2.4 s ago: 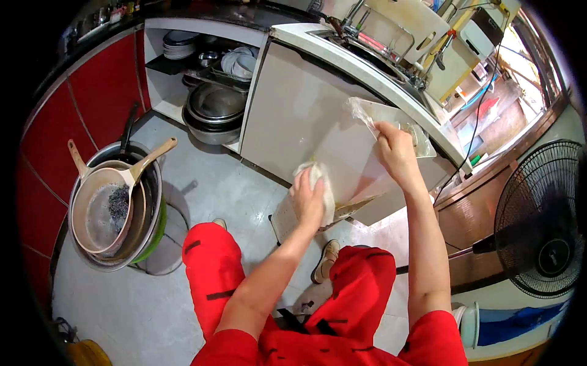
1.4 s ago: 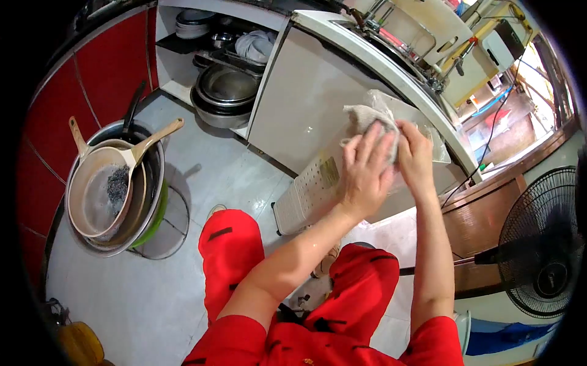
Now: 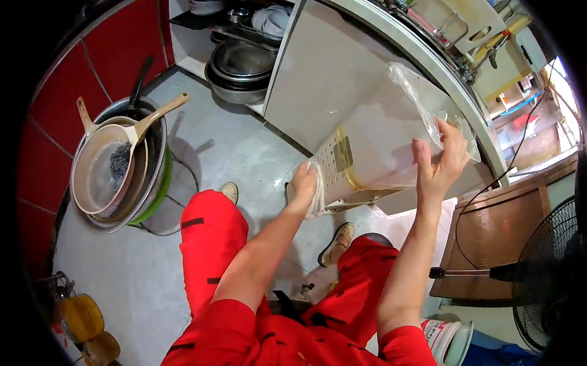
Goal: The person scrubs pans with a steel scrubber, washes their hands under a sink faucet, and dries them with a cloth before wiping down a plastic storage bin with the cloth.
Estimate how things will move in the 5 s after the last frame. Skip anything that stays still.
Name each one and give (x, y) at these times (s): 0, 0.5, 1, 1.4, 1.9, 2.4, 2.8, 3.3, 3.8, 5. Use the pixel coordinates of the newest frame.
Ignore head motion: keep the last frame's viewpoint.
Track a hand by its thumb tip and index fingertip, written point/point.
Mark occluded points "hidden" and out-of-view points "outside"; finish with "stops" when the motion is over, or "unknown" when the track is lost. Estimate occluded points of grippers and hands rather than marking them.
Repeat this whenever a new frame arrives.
white cloth: (315, 190) (312, 176) (336, 123) (302, 181) (317, 162) (300, 207) (298, 195) (295, 192) (294, 209) (355, 129)
white tiered plastic storage bin: (371, 154) (374, 147) (378, 147) (367, 142) (350, 145) (355, 148) (360, 152) (363, 156) (363, 154) (388, 153)
left hand: (309, 168)/(307, 161) (307, 154)/(306, 147) (337, 113)/(334, 100) (298, 166)/(297, 160) (321, 166)/(316, 154) (295, 194)/(289, 192) (301, 183)/(300, 178) (291, 180)/(290, 181) (296, 196)/(297, 198) (372, 156)/(365, 128)
right hand: (411, 137)/(437, 121) (386, 104)/(413, 91) (387, 109)/(415, 93) (388, 113)/(415, 97) (420, 131)/(437, 115) (439, 137)/(453, 126) (446, 147)/(455, 136) (449, 145)/(456, 137) (447, 145)/(453, 136) (409, 104)/(426, 110)

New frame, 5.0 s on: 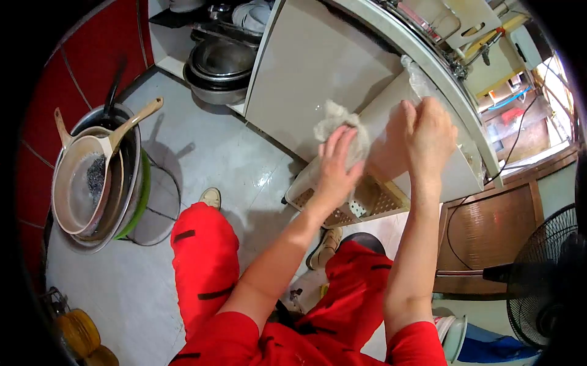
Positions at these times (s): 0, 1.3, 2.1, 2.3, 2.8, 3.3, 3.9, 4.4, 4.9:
white cloth: (341, 133) (353, 133) (334, 151) (315, 173) (328, 157) (333, 151) (300, 175) (329, 152) (138, 333)
white tiered plastic storage bin: (378, 160) (424, 169) (412, 167) (405, 163) (404, 161) (403, 160) (379, 154) (397, 174) (384, 155)
left hand: (360, 162)/(352, 131) (358, 140)/(348, 121) (333, 145)/(324, 126) (317, 162)/(312, 144) (332, 157)/(324, 136) (338, 136)/(331, 124) (314, 174)/(303, 163) (317, 115)/(306, 89) (131, 314)/(127, 307)
right hand: (402, 105)/(420, 113) (451, 160)/(460, 169) (450, 157)/(461, 165) (451, 161)/(462, 168) (452, 160)/(463, 168) (452, 159)/(463, 166) (459, 159)/(459, 163) (462, 157)/(465, 161) (466, 152)/(470, 159)

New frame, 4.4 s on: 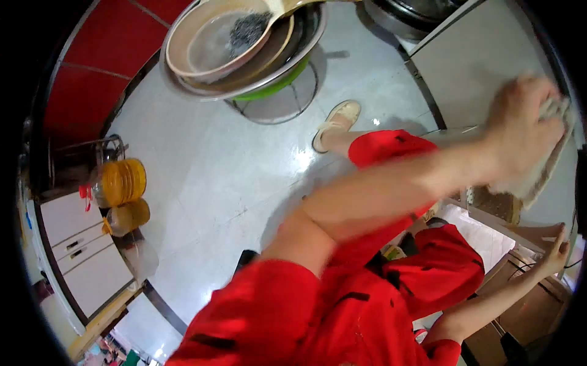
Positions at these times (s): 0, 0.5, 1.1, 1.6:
white cloth: (541, 156) (204, 201) (223, 273) (213, 279)
white tiered plastic storage bin: (518, 199) (517, 175) (523, 174) (484, 237)
left hand: (552, 128)/(547, 101) (209, 179)/(208, 170) (237, 271)/(252, 262) (227, 274)/(236, 274)
right hand: (561, 230)/(560, 235) (566, 228)/(563, 237) (566, 226)/(565, 233) (286, 260)/(279, 247)

